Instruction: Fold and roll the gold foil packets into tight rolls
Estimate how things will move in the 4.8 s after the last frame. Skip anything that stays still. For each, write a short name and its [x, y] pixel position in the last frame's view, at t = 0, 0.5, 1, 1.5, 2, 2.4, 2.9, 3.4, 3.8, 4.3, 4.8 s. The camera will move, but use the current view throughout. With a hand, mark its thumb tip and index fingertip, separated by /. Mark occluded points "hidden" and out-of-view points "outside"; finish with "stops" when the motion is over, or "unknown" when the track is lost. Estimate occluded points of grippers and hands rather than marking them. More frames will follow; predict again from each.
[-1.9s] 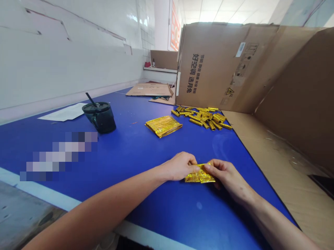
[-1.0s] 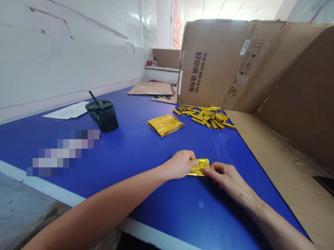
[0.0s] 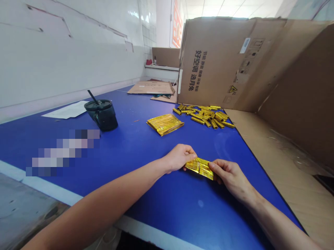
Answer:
left hand: [198, 156]/[196, 159] [195, 155]/[196, 157] [194, 161]/[191, 161] [196, 171]/[195, 167] [194, 169]/[192, 169] [194, 165]/[191, 168] [193, 162]/[192, 163] [192, 164]/[198, 164] [194, 166]/[199, 167] [190, 165]/[201, 167] [197, 166]/[197, 168]
right hand: [208, 163]/[213, 176] [208, 163]/[216, 177] [209, 165]/[214, 173] [208, 174]/[205, 173] [208, 174]/[204, 173] [207, 169]/[204, 174] [207, 165]/[205, 168] [208, 165]/[207, 167] [207, 164]/[206, 166] [209, 170]/[203, 169] [208, 164]/[205, 167]

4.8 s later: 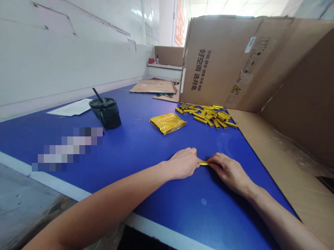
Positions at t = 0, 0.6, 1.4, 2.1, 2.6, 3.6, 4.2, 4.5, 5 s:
left hand: [200, 165]/[200, 167] [198, 170]/[199, 166] [196, 184]/[204, 167] [202, 191]/[202, 166] [201, 192]/[203, 168] unknown
right hand: [211, 163]/[207, 166] [207, 172]/[202, 166] [203, 177]/[201, 155] [208, 164]/[201, 153] [211, 159]/[212, 158] [207, 164]/[206, 167] [209, 166]/[209, 167] [208, 163]/[208, 169] [209, 163]/[207, 166]

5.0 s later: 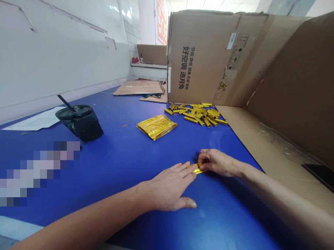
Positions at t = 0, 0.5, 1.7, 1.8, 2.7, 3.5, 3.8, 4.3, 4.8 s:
left hand: [197, 209]/[199, 175] [196, 208]/[199, 174] [199, 217]/[198, 174] unknown
right hand: [204, 167]/[203, 170] [204, 167]/[205, 167] [200, 192]/[193, 166] [202, 194]/[194, 167] unknown

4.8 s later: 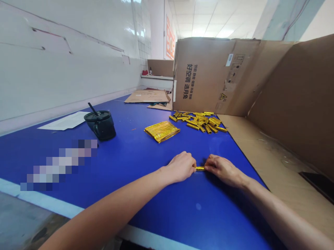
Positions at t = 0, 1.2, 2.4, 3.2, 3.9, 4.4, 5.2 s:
gold foil packet: [199, 168] [196, 166] [191, 161] [192, 162] [192, 159] [195, 160] [193, 162]
left hand: [195, 169]/[195, 170] [193, 168]/[190, 165] [198, 156]/[191, 158] [187, 153]/[189, 154] [204, 163]/[198, 166] [194, 150]/[190, 157] [190, 148]/[189, 155]
right hand: [206, 167]/[206, 172] [203, 169]/[210, 177] [195, 171]/[200, 181] [199, 170]/[196, 163] [198, 169]/[200, 179] [198, 167]/[206, 179] [198, 170]/[206, 177]

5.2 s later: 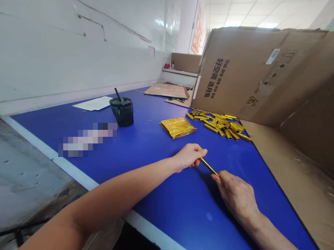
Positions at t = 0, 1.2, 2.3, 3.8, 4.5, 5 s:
left hand: [209, 150]/[205, 157] [223, 171]/[215, 170] [201, 155]/[207, 155] [208, 154]/[207, 161] [214, 173]/[214, 175] [214, 171]/[215, 174]
right hand: [214, 176]/[220, 186] [216, 177]/[221, 191] [220, 170]/[219, 182] [219, 174]/[220, 182] [215, 175]/[215, 183] [216, 174]/[220, 187]

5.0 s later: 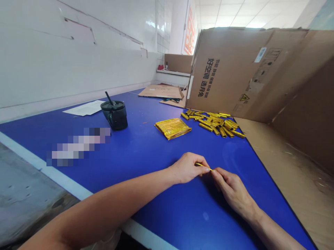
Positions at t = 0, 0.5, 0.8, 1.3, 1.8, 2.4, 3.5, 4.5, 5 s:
gold foil packet: [205, 167] [208, 167] [208, 164] [209, 164] [207, 165] [208, 163] [210, 170] [210, 173] [207, 165]
left hand: [209, 171]/[210, 173] [207, 159]/[204, 163] [205, 153]/[200, 160] [205, 156]/[203, 157] [205, 163]/[203, 162] [206, 156]/[202, 158] [207, 167]/[208, 173] [208, 169]/[206, 176] [205, 160]/[199, 165]
right hand: [211, 173]/[216, 186] [215, 172]/[217, 184] [215, 170]/[215, 181] [215, 171]/[213, 177] [214, 169]/[214, 179] [215, 170]/[218, 181] [211, 172]/[214, 184] [208, 174]/[212, 185] [213, 170]/[219, 183]

